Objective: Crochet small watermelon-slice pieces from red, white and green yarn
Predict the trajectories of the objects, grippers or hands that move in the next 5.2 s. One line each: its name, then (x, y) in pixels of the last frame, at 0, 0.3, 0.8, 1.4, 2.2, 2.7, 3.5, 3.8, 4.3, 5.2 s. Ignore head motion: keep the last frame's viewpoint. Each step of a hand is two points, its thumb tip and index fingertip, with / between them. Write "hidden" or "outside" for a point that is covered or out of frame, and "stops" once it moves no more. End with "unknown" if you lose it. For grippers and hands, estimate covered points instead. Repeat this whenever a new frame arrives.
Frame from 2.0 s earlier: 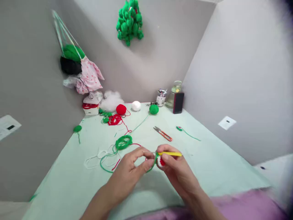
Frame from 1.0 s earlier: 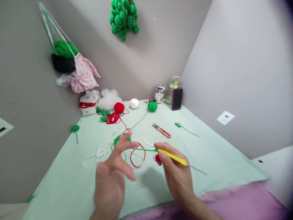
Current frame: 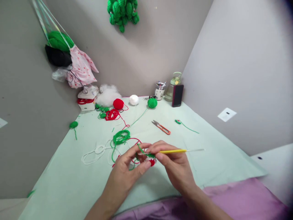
yellow-handled crochet hook: (173, 152) (168, 148) (175, 150) (174, 152) (182, 180) (172, 181) (164, 187) (173, 150) (171, 155) (173, 144)
red, white and green crochet circle: (151, 160) (156, 165) (154, 157) (147, 156) (143, 157) (145, 155) (143, 159) stops
left hand: (150, 159)/(150, 147) (121, 135)/(117, 152) (41, 157)/(102, 179) (147, 152)/(145, 142) (144, 154)/(141, 143) (144, 151)/(134, 135) (146, 153)/(142, 140) (146, 153)/(144, 143) (147, 153)/(143, 138) (147, 155)/(145, 145)
right hand: (156, 153)/(152, 152) (158, 152)/(153, 155) (159, 149)/(156, 147) (159, 151)/(154, 151) (158, 164)/(147, 162) (155, 163)/(145, 160) (148, 165)/(142, 158) (158, 153)/(151, 155) (155, 155)/(149, 155) (164, 147)/(157, 153)

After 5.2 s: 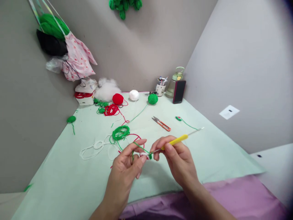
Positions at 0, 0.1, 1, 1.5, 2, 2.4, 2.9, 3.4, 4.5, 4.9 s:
yellow-handled crochet hook: (175, 141) (180, 146) (177, 157) (175, 150) (173, 140) (174, 145) (181, 147) (163, 184) (172, 141) (182, 166)
right hand: (166, 143)/(158, 150) (166, 147)/(156, 152) (155, 154)/(147, 153) (156, 149)/(150, 150) (164, 141)/(157, 147) (161, 147)/(153, 150) (164, 147)/(155, 151) (149, 165)/(141, 162) (163, 143)/(155, 148) (161, 161)/(151, 160)

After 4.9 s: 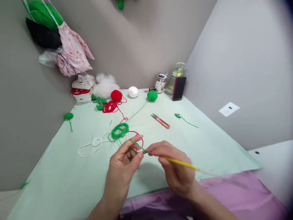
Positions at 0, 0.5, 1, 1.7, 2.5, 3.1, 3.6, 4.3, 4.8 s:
yellow-handled crochet hook: (181, 163) (181, 171) (168, 183) (175, 148) (170, 137) (168, 179) (161, 178) (173, 139) (181, 148)
right hand: (160, 158)/(149, 157) (160, 161)/(148, 159) (152, 161)/(142, 157) (157, 147)/(149, 149) (159, 140)/(151, 144) (152, 158)/(141, 154) (152, 157)/(143, 156) (162, 140)/(154, 145) (162, 147)/(153, 147)

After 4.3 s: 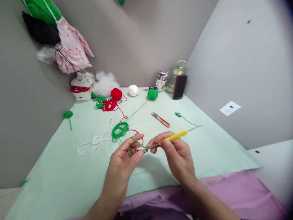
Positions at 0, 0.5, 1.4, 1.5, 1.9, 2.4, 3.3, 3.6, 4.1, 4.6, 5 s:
yellow-handled crochet hook: (174, 137) (182, 147) (174, 142) (172, 136) (173, 142) (178, 142) (176, 142) (177, 146) (179, 150) (171, 137) (179, 152)
right hand: (163, 139)/(155, 144) (163, 146)/(153, 146) (157, 143)/(150, 144) (162, 138)/(155, 141) (158, 143)/(149, 144) (166, 141)/(157, 144) (163, 142)/(153, 145) (161, 146)/(151, 149) (158, 148)/(151, 145) (162, 140)/(154, 143) (160, 151)/(150, 150)

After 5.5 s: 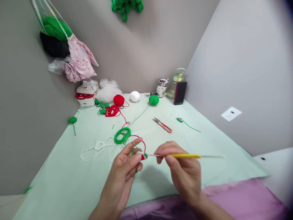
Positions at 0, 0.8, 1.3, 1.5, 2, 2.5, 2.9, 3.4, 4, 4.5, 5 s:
yellow-handled crochet hook: (184, 156) (177, 146) (175, 187) (172, 184) (179, 159) (164, 188) (173, 150) (177, 171) (175, 171) (177, 148) (181, 150)
right hand: (164, 154)/(155, 155) (161, 148)/(155, 149) (154, 170)/(142, 165) (153, 163)/(144, 160) (160, 156)/(152, 157) (150, 165)/(144, 160) (155, 150)/(150, 151) (156, 163)/(145, 161) (151, 161)/(143, 157) (161, 148)/(154, 149) (166, 150)/(158, 152)

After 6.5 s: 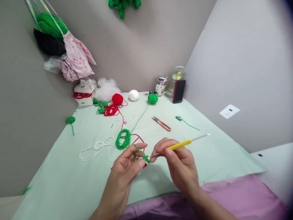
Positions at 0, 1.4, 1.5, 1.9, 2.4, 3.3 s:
yellow-handled crochet hook: (178, 145) (176, 144) (182, 156) (184, 159) (174, 176) (179, 157)
red, white and green crochet circle: (145, 161) (144, 160) (143, 159) (141, 157) (145, 159) (141, 157)
left hand: (146, 155)/(145, 145) (146, 153)/(132, 133) (145, 153)/(128, 132) (142, 151)/(137, 136) (143, 149)/(141, 138) (144, 152)/(139, 140)
right hand: (165, 147)/(158, 152) (164, 148)/(156, 153) (161, 156)/(153, 155) (162, 156)/(153, 154) (154, 160)/(146, 157) (158, 155)/(149, 157)

